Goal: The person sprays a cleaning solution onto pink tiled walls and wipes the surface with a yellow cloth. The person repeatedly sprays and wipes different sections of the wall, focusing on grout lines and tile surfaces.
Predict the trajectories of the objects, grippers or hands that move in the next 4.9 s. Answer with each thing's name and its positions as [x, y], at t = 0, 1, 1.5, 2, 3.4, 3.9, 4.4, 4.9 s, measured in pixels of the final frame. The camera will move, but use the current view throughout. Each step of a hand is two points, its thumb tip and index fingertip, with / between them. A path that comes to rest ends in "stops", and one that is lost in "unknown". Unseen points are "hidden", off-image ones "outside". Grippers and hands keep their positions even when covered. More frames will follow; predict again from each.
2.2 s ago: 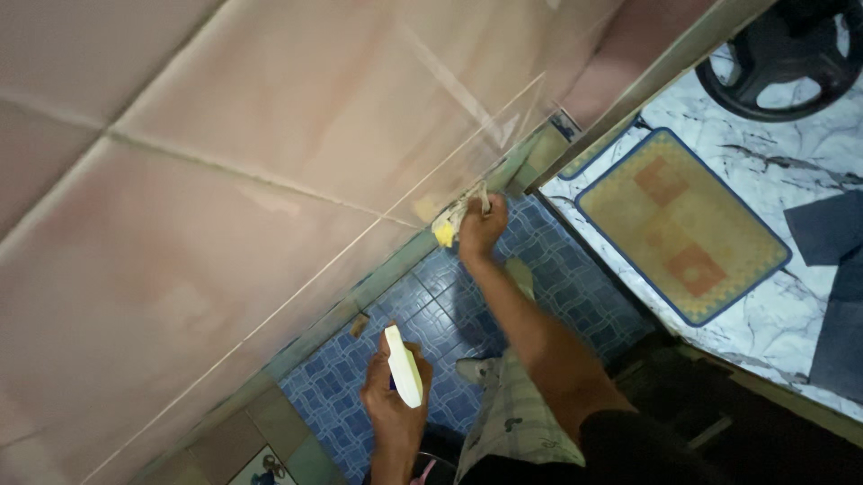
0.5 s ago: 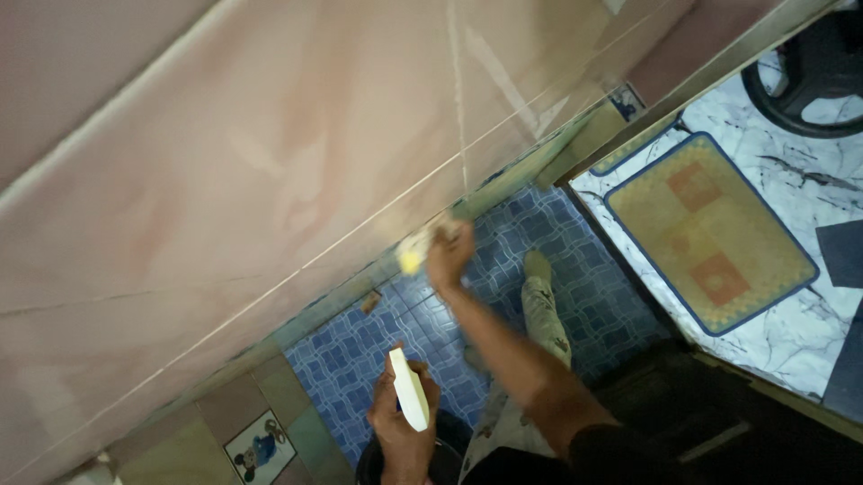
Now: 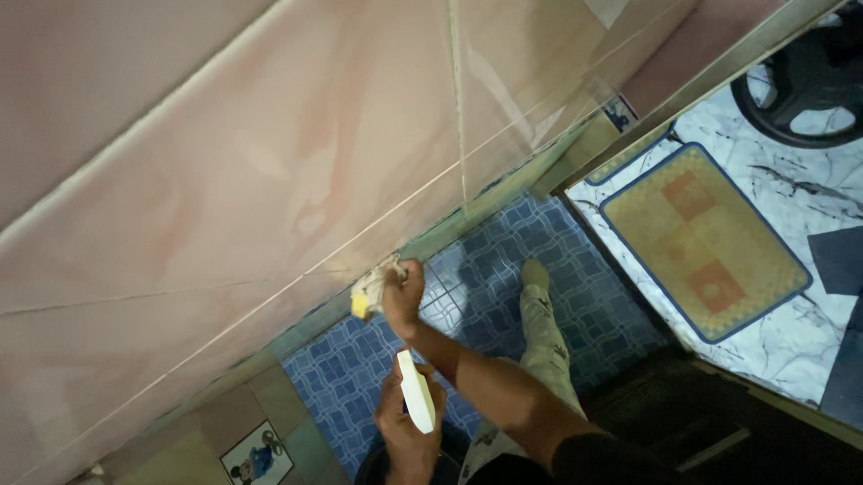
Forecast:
blue spray bottle with white trigger head: [417, 397] [414, 403] [417, 402] [428, 399] [443, 438] [418, 480] outside outside
yellow and beige cloth: [372, 290] [451, 230] [383, 286] [471, 220] [541, 341] [540, 369] [484, 392] [469, 443]
left hand: [432, 382]/[412, 359] [433, 392]/[407, 363] [435, 387]/[408, 356] [446, 385]/[425, 364] [455, 423]/[417, 399] [438, 456]/[386, 427] outside outside
right hand: [393, 268]/[399, 265] [469, 215]/[474, 215] [396, 267]/[404, 264] [496, 200]/[499, 199] [558, 305]/[518, 297] [549, 340]/[511, 331] [488, 371]/[472, 354] [470, 411]/[458, 404]

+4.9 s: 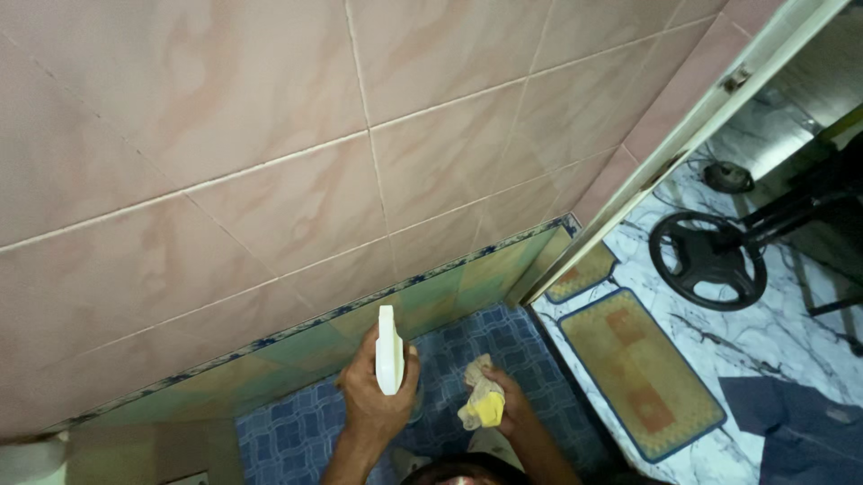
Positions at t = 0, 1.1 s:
blue spray bottle with white trigger head: [390, 361] [582, 263]
yellow and beige cloth: [483, 397] [523, 327]
left hand: [412, 348]/[395, 320] [616, 229]/[597, 219]
right hand: [486, 367]/[475, 366] [513, 307]/[511, 298]

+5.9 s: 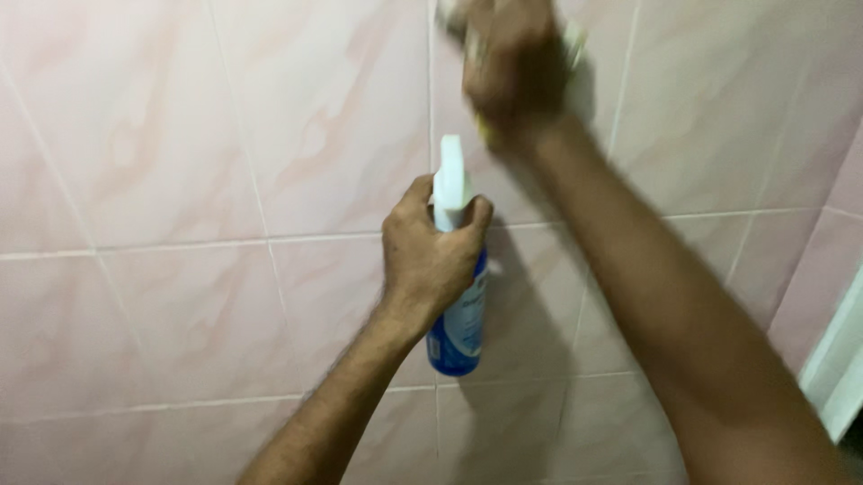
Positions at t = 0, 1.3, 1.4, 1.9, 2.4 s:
blue spray bottle with white trigger head: [457, 276] [472, 227] [475, 221] [471, 236] [465, 256]
yellow and beige cloth: hidden [596, 77] outside [596, 198] [608, 152]
left hand: [482, 201]/[455, 182] [496, 132]/[478, 124] [498, 131]/[480, 123] [494, 150]/[480, 147] [480, 173]/[471, 173]

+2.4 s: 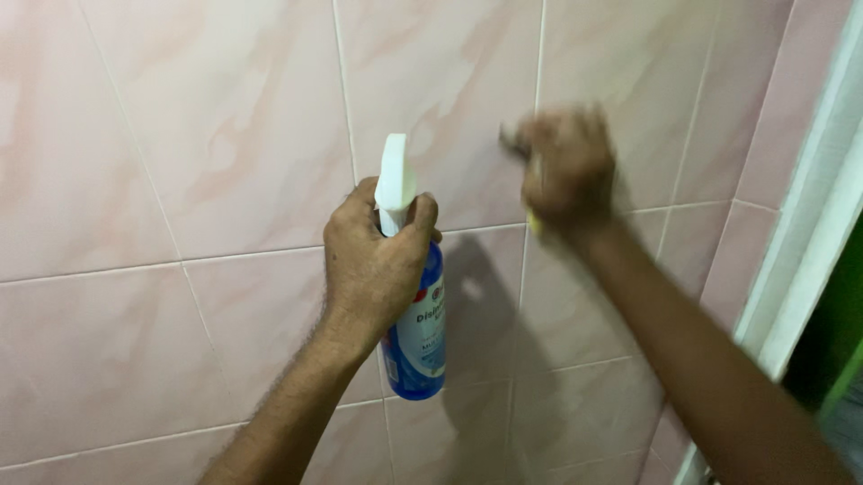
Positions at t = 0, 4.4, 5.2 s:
blue spray bottle with white trigger head: [415, 286] [412, 341] [427, 308]
yellow and beige cloth: [553, 164] [552, 222] [515, 178]
left hand: [424, 199]/[416, 197] [424, 267]/[419, 262] [443, 226]/[438, 226]
right hand: [531, 135]/[522, 126] [521, 209]/[511, 205] [451, 171]/[462, 166]

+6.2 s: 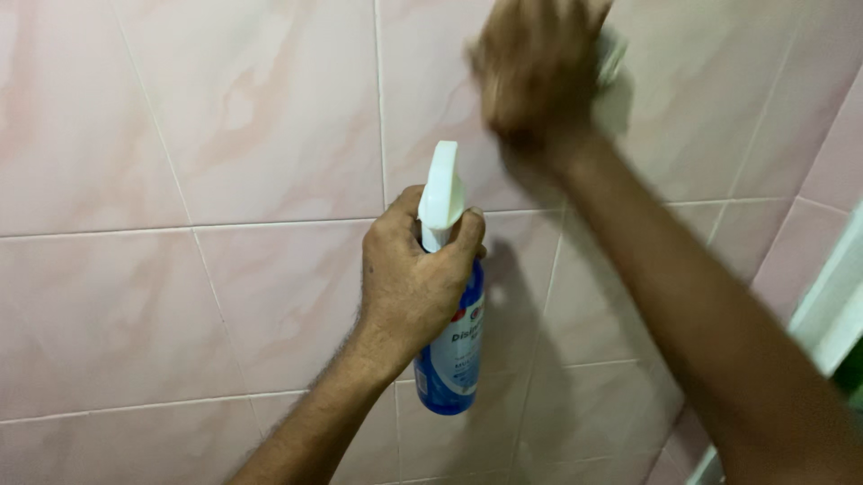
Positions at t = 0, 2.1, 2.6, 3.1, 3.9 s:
blue spray bottle with white trigger head: [450, 299] [419, 323] [417, 348] [451, 388] [509, 363]
yellow and beige cloth: [566, 65] hidden [499, 201] [574, 477] outside
left hand: [475, 217]/[466, 212] [443, 251]/[433, 246] [426, 274]/[423, 266] [473, 373]/[446, 337] [528, 356]/[498, 326]

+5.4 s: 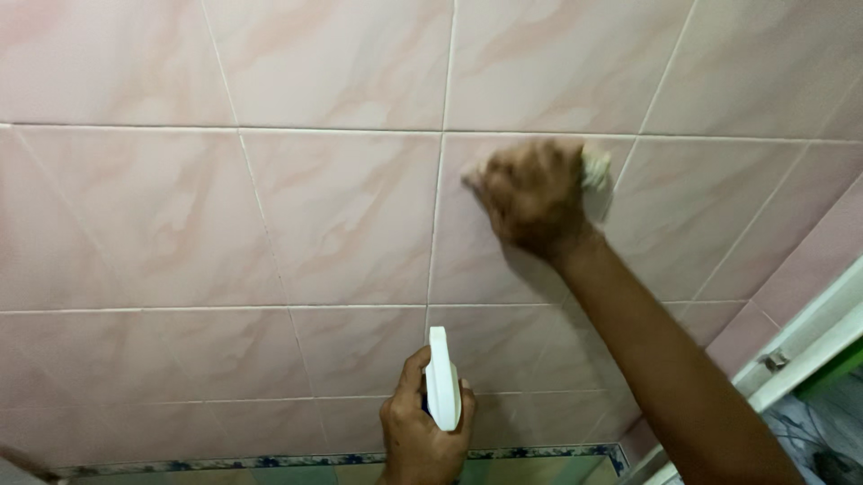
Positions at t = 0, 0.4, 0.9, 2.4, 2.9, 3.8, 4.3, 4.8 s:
blue spray bottle with white trigger head: [442, 393] [450, 393] [434, 341] [410, 355] [425, 365] [429, 372] [431, 374] [438, 378]
yellow and beige cloth: [553, 172] [521, 268] [541, 153] [505, 274] [540, 212] [559, 251] [570, 180] [558, 275]
left hand: [463, 384]/[439, 348] [469, 389]/[447, 347] [457, 330]/[439, 293] [430, 333]/[417, 301] [446, 347]/[432, 313] [451, 355]/[437, 321] [455, 358]/[442, 322] [462, 363]/[450, 324]
right hand: [472, 181]/[495, 170] [464, 245]/[479, 237] [455, 164]/[481, 169] [442, 267]/[451, 267] [471, 221]/[480, 214] [494, 261]/[505, 261] [514, 185]/[525, 182] [501, 276]/[515, 286]

